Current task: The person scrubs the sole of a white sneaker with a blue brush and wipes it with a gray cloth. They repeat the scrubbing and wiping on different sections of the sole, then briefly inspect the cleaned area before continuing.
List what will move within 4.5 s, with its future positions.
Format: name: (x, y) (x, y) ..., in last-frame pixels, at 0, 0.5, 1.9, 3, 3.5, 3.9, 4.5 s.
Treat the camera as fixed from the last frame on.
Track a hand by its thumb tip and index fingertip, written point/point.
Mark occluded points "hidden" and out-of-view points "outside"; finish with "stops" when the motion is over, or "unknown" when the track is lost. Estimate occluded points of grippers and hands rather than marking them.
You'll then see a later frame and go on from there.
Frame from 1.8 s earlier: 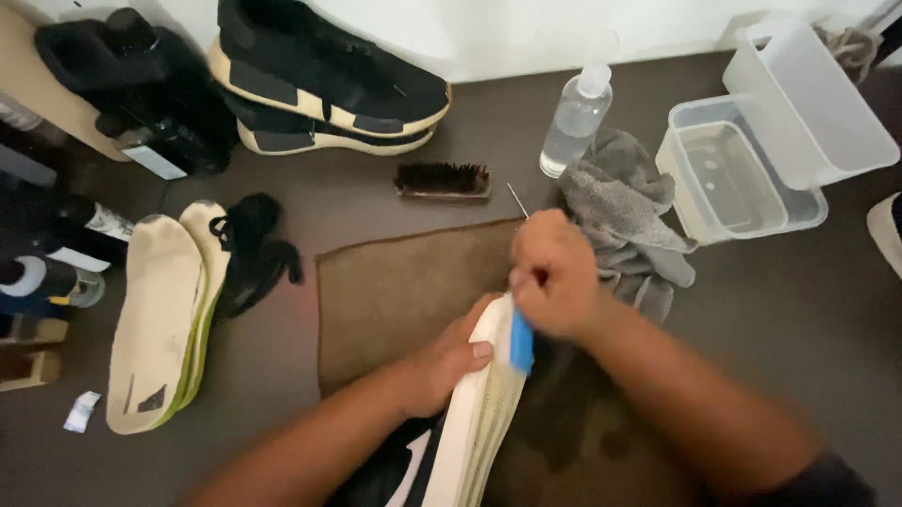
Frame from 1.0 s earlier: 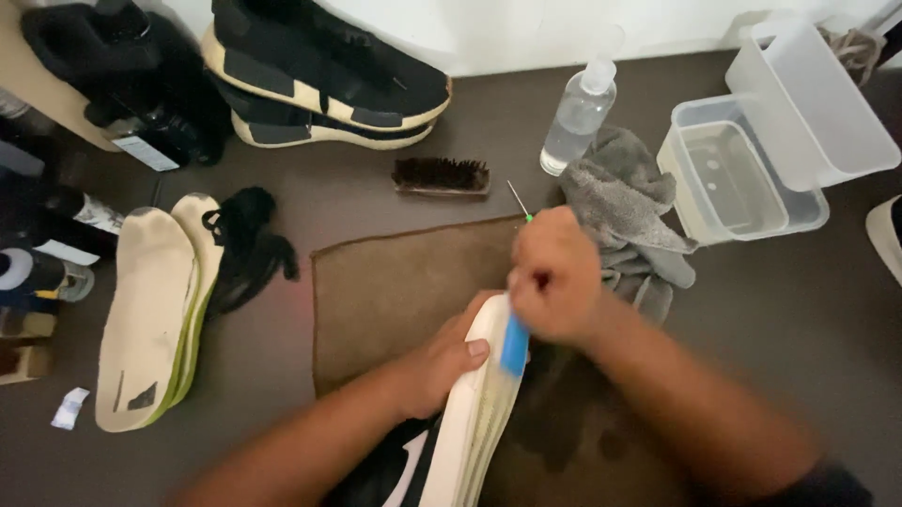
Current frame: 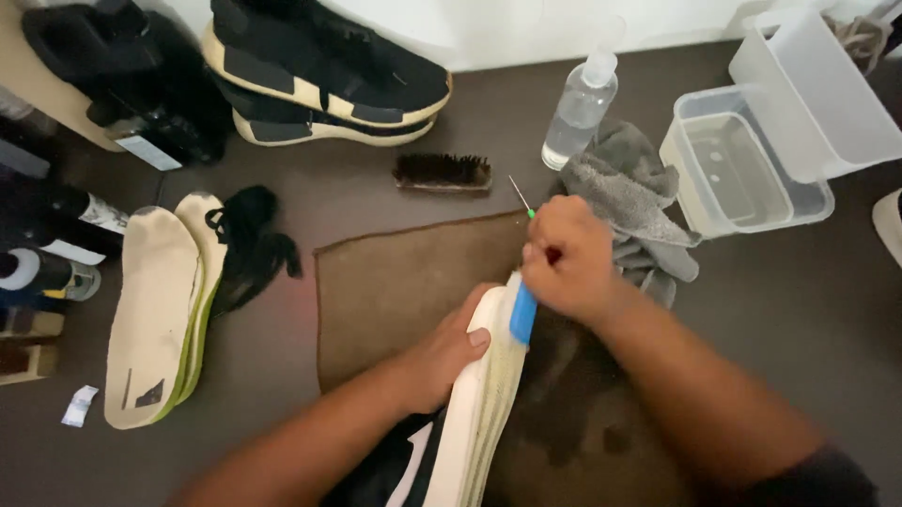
black sneaker with white sole: (465, 417) (462, 417) (448, 422) (447, 425) (453, 422) (465, 416) (464, 414)
blue and red scrub brush: (524, 304) (515, 358) (483, 459) (481, 479) (493, 407) (521, 322) (534, 295)
left hand: (488, 331)/(513, 296) (483, 314)/(518, 298) (479, 323)/(517, 305) (480, 309)/(517, 289) (482, 322)/(511, 290) (483, 316)/(518, 290) (474, 315)/(511, 284)
right hand: (531, 254)/(532, 271) (505, 291)/(526, 303) (494, 390)/(523, 391) (516, 266)/(535, 287) (498, 312)/(514, 324) (505, 276)/(523, 294) (516, 250)/(531, 268)

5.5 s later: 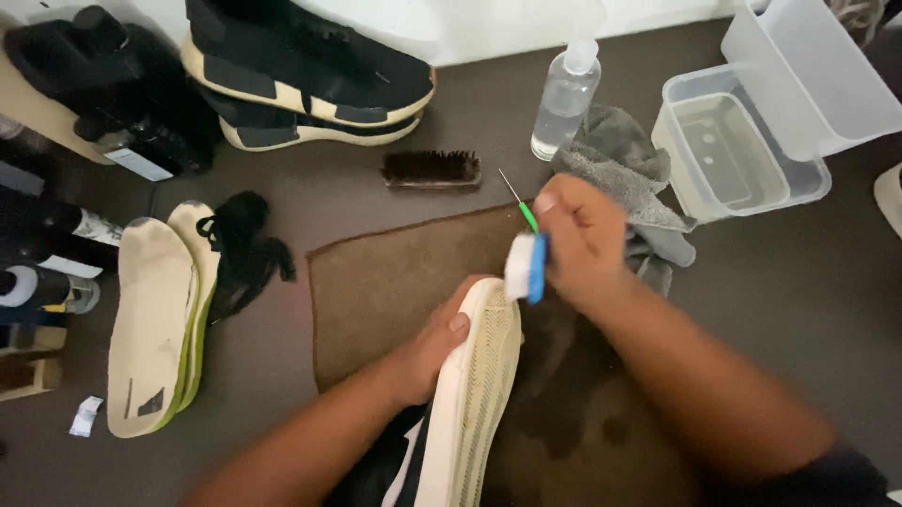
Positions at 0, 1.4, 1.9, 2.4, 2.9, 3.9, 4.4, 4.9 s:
black sneaker with white sole: (459, 411) (452, 412) (449, 406) (447, 427) (426, 427) (448, 411) (457, 411) (456, 408)
blue and red scrub brush: (534, 262) (571, 416) stops
gray cloth: (630, 194) (601, 198) (516, 262) (499, 291) (509, 378) (508, 302) (549, 330) (629, 197)
left hand: (465, 313)/(507, 274) (456, 306)/(497, 286) (450, 300)/(503, 289) (464, 312)/(501, 304) (464, 305)/(497, 299) (454, 296)/(500, 286) (462, 298)/(495, 273) (463, 303)/(507, 278)
right hand: (543, 195)/(547, 231) (598, 228)/(598, 157) (536, 305)/(533, 227) (489, 360)/(472, 331) (473, 480)/(441, 476) (536, 306)/(513, 283) (538, 304)/(510, 290) (664, 181)/(621, 165)

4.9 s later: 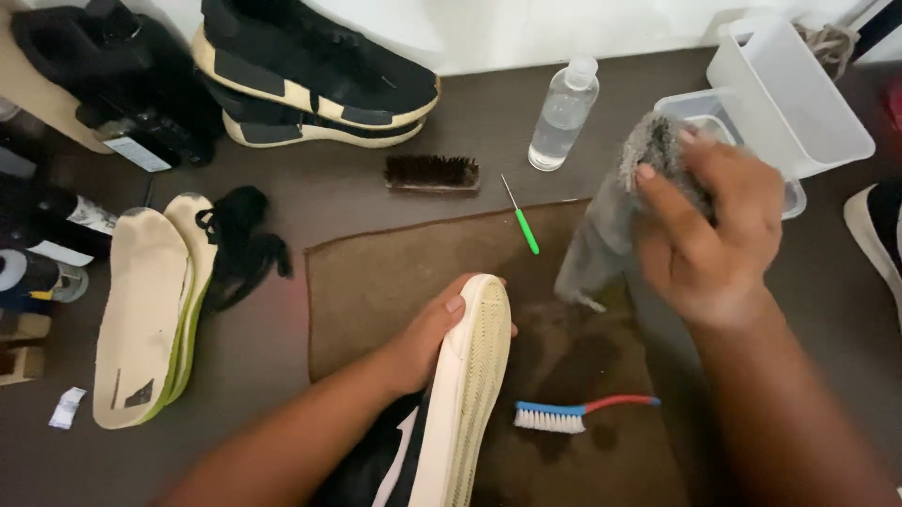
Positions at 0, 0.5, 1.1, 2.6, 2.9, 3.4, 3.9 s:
black sneaker with white sole: (454, 406) (454, 401) (433, 410) (452, 396) (450, 406) (446, 404) (440, 396)
blue and red scrub brush: (582, 411) (582, 411) (582, 411) (584, 301) (559, 302) stops
gray cloth: (627, 204) (578, 217) (601, 222) stops
left hand: (464, 303)/(505, 282) (461, 294)/(503, 289) (453, 271)/(514, 288) (459, 324)/(528, 307) (462, 335)/(514, 321) (459, 340)/(514, 324) (444, 328)/(510, 320)
right hand: (659, 192)/(620, 175) (565, 244)/(566, 189) (536, 391)/(545, 320) (580, 337)/(594, 293) (566, 326)/(575, 298) (591, 173)/(640, 126) (552, 142)/(584, 94)

